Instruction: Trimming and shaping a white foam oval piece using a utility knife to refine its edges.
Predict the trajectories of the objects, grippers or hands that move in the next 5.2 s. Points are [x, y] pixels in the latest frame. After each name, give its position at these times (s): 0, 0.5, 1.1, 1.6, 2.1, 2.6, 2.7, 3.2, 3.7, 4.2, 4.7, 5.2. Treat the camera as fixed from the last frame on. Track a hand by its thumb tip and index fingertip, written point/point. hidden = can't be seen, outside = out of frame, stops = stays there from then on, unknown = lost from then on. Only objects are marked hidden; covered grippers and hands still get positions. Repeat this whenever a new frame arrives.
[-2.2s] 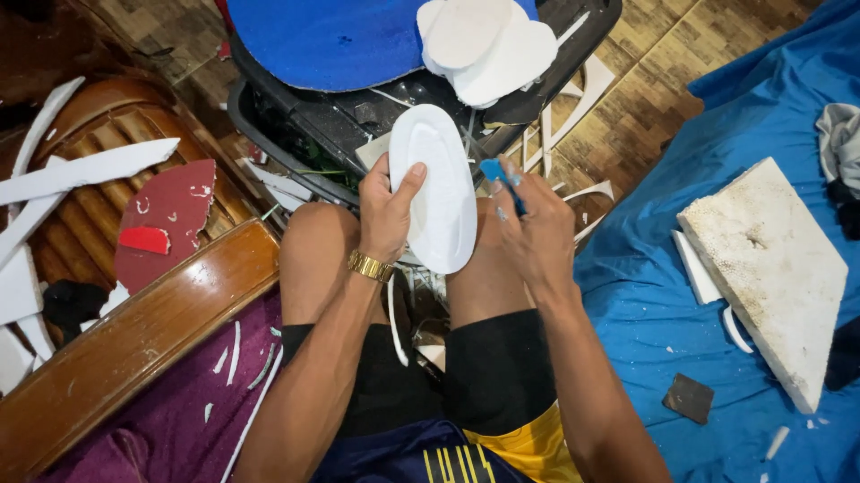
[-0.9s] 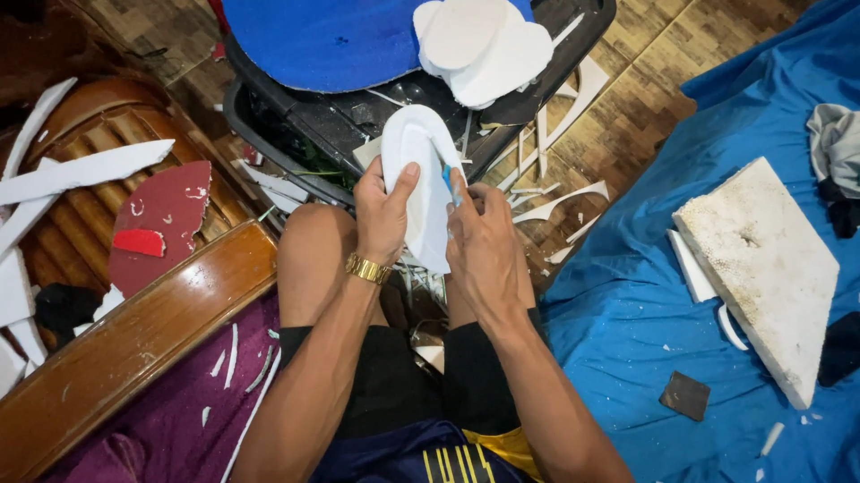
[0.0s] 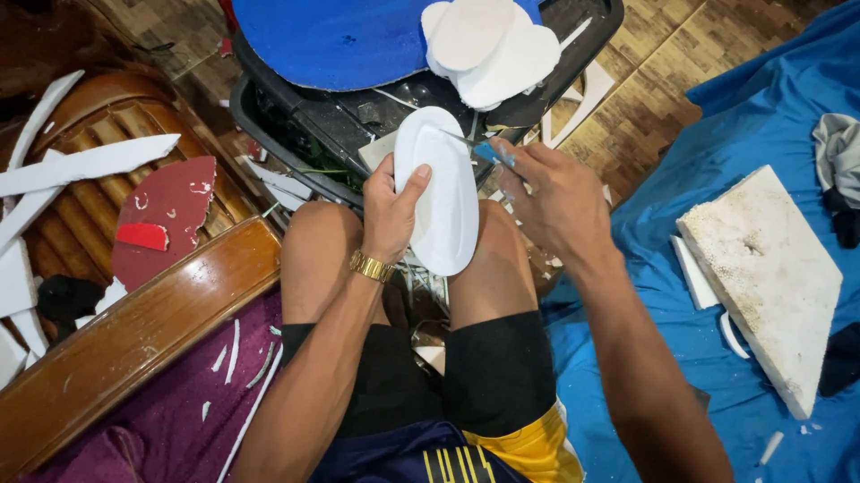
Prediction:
white foam oval piece: [437, 192] [439, 193] [436, 189] [435, 190] [435, 191] [434, 191] [435, 191] [436, 190] [443, 204] [443, 236] stops
blue utility knife: [490, 154] [495, 162] [502, 169] [481, 180] [479, 184] [474, 189] [471, 190] [480, 182] [501, 163] [494, 192] [490, 201] [502, 210]
left hand: [428, 165]/[424, 164] [428, 166]/[425, 166] [426, 165]/[423, 166] [424, 166]/[421, 163] [425, 166]/[421, 164] [427, 167]/[423, 166] [427, 167]/[423, 166] [428, 166]/[424, 165] [433, 173]/[419, 147] [425, 157]/[426, 135] [441, 170]/[434, 151] [406, 143]/[415, 148]
right hand: [500, 172]/[493, 152] [508, 176]/[496, 158] [502, 192]/[500, 162] [486, 201]/[485, 173] [482, 202]/[485, 171] [478, 203]/[479, 178] [475, 204]/[476, 181] [481, 196]/[483, 172] [480, 179]/[503, 144] [463, 204]/[482, 195] [465, 215]/[480, 207] [469, 219]/[484, 211]

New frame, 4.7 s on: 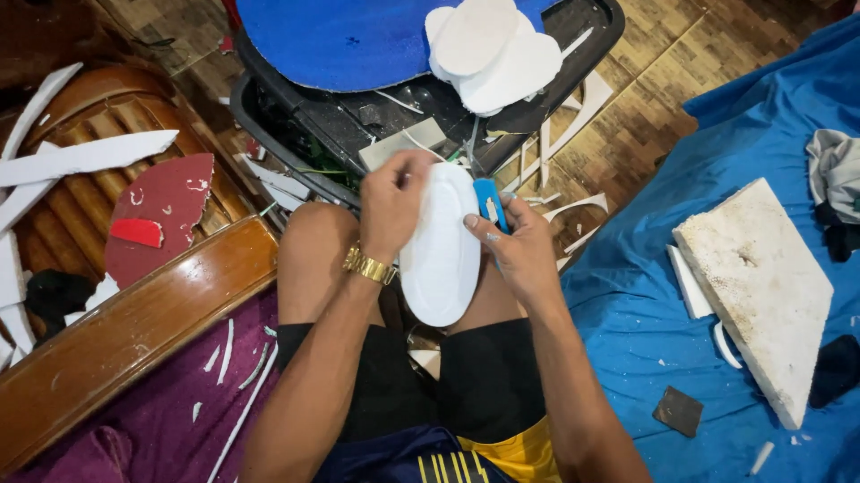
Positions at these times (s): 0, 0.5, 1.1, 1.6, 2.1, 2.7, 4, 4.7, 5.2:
blue utility knife: [490, 205] [502, 214] [508, 214] [507, 213] [503, 213] [505, 206] [503, 213] [496, 217] [494, 220]
left hand: [443, 173]/[437, 155] [410, 146]/[418, 151] [460, 204]/[451, 165] [454, 197]/[445, 162] stops
right hand: [466, 219]/[481, 211] [470, 223]/[485, 215] [493, 225]/[503, 216] [508, 226]/[509, 207] [510, 225]/[504, 201] [512, 215]/[508, 200] [506, 223]/[504, 210] [504, 231]/[503, 212] [491, 238]/[496, 222]

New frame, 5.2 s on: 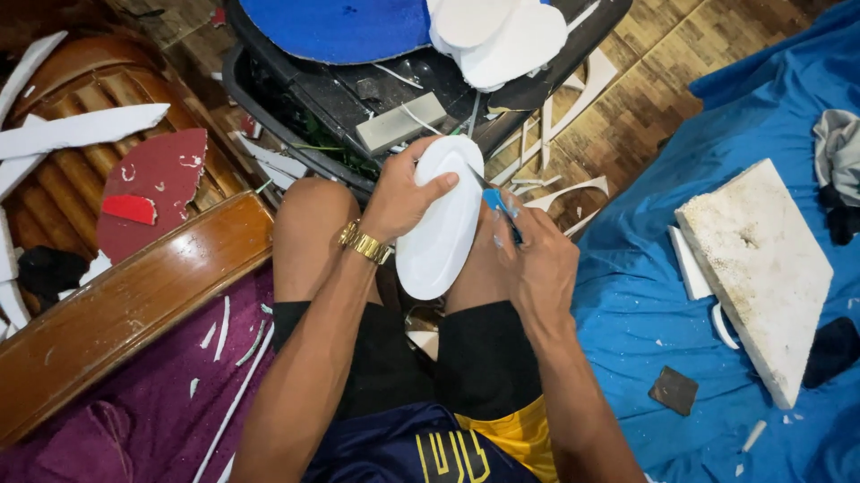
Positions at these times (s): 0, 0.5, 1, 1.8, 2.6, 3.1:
blue utility knife: [496, 203] [492, 213] [496, 212] [492, 221] [466, 197] [468, 194]
right hand: [493, 221]/[498, 204] [493, 229]/[499, 194] [497, 234]/[508, 195] [492, 240]/[495, 221] [466, 222]/[471, 181] [467, 218]/[465, 189]

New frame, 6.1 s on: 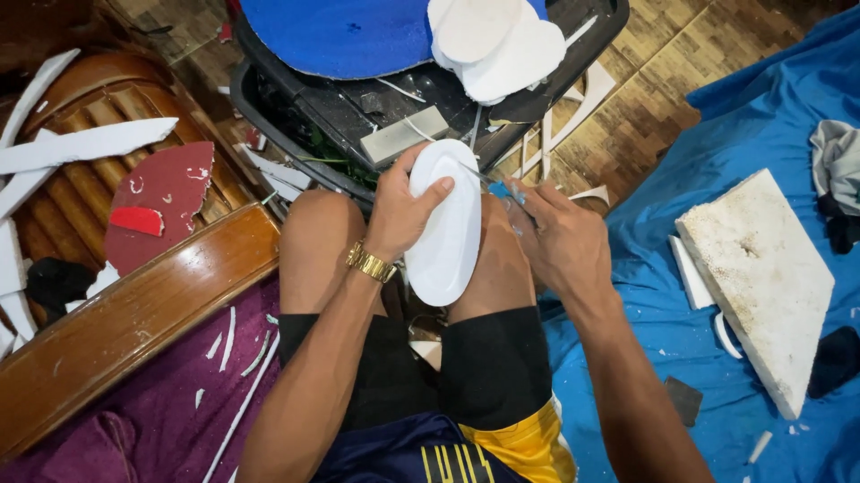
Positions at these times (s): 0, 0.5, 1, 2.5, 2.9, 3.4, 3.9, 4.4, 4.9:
white foam oval piece: hidden [444, 222] [442, 223] [439, 222] [436, 228] [437, 222] [425, 207] [422, 211] [430, 225]
blue utility knife: [504, 193] [500, 199] [496, 211] [476, 230] [610, 288] [619, 431] stops
dark sandpaper square: [684, 400] [684, 400] [684, 400] [684, 400] [684, 400] [684, 400] [700, 408] [742, 364] [531, 173]
right hand: [514, 203]/[510, 188] [505, 211]/[501, 193] [498, 221]/[499, 199] [479, 245]/[487, 213] [598, 296]/[612, 269] [635, 416]/[648, 418] [679, 410]/[699, 420] [715, 353]/[729, 357] [504, 179]/[517, 172]

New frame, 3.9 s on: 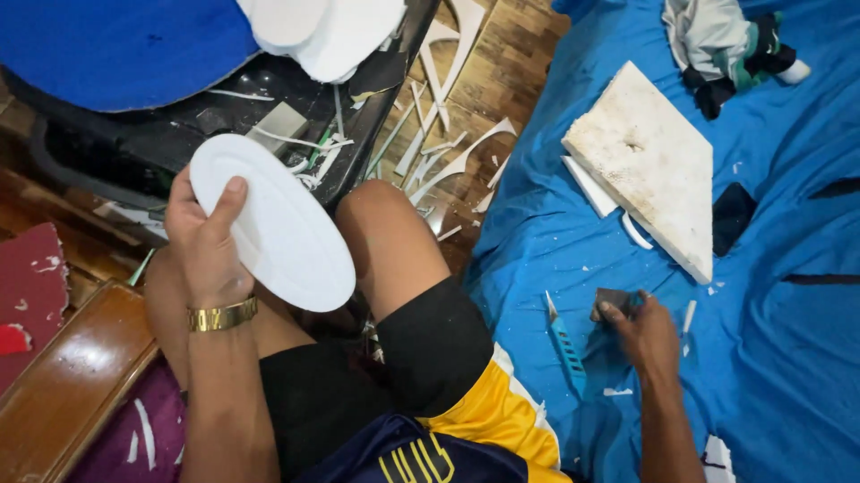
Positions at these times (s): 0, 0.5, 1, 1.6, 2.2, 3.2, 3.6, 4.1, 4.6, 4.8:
white foam oval piece: [273, 223] [268, 229] [288, 238] stops
dark sandpaper square: [613, 305] [613, 258] [300, 161] [214, 165] [258, 182] [261, 182] [254, 181] [266, 176] [217, 177] [197, 174]
left hand: [244, 184]/[212, 158] [223, 182]/[189, 165] [271, 195]/[240, 165] [271, 194]/[245, 165] [267, 193]/[240, 165] [268, 195]/[241, 168] [265, 196]/[239, 169] [268, 194]/[241, 166] stops
right hand: [614, 306]/[636, 305] [615, 246]/[630, 243] [322, 166]/[336, 152] [257, 170]/[271, 166] [286, 180]/[304, 179] [286, 188]/[305, 171] [285, 189]/[290, 170] [300, 176]/[311, 162] [261, 175]/[254, 155] [255, 171]/[261, 161]

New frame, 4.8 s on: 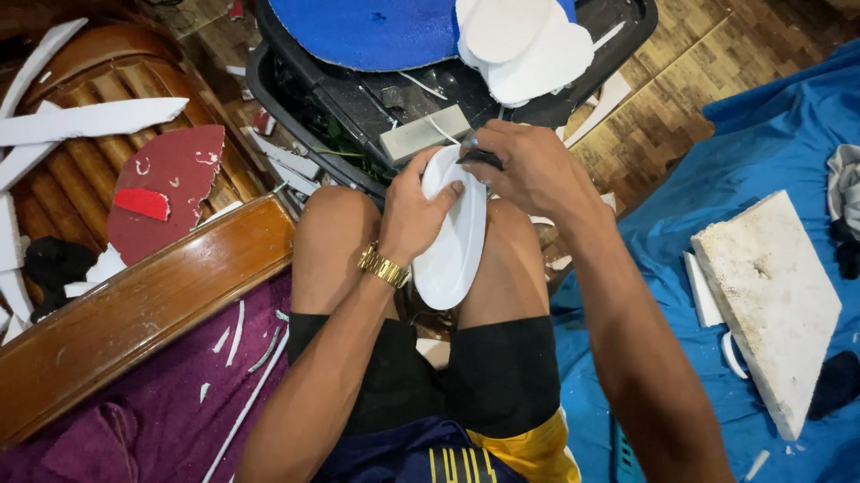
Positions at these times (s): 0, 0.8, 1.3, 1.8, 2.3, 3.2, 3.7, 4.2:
dark sandpaper square: [480, 156] [489, 156] [491, 156] [494, 166] [538, 198] [473, 173] [509, 169] [491, 153]
left hand: [458, 187]/[446, 154] [460, 187]/[446, 153] [457, 185]/[442, 152] [457, 184]/[441, 151] [457, 183]/[441, 148] [446, 181]/[433, 141] stops
right hand: [475, 165]/[486, 159] [470, 170]/[498, 168] [472, 171]/[482, 159] [476, 173]/[486, 160] [512, 199]/[517, 184] [464, 168]/[469, 161] [494, 165]/[501, 160] [476, 172]/[493, 161]

